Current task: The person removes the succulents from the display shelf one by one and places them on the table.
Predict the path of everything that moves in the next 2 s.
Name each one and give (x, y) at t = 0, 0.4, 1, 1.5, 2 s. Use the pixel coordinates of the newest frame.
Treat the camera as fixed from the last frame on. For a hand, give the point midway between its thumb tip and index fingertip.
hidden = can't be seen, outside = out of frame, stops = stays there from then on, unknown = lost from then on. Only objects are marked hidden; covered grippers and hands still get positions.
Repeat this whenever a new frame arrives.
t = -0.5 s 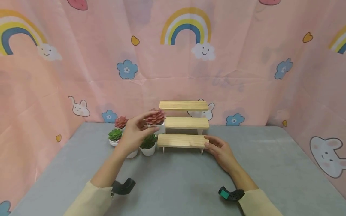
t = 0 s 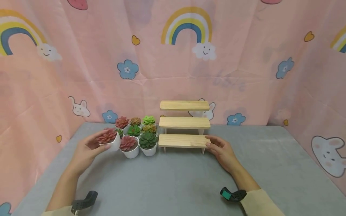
red succulent in white angular pot: (110, 140) (106, 142) (110, 148) stops
left hand: (116, 136) (112, 139) (117, 146) stops

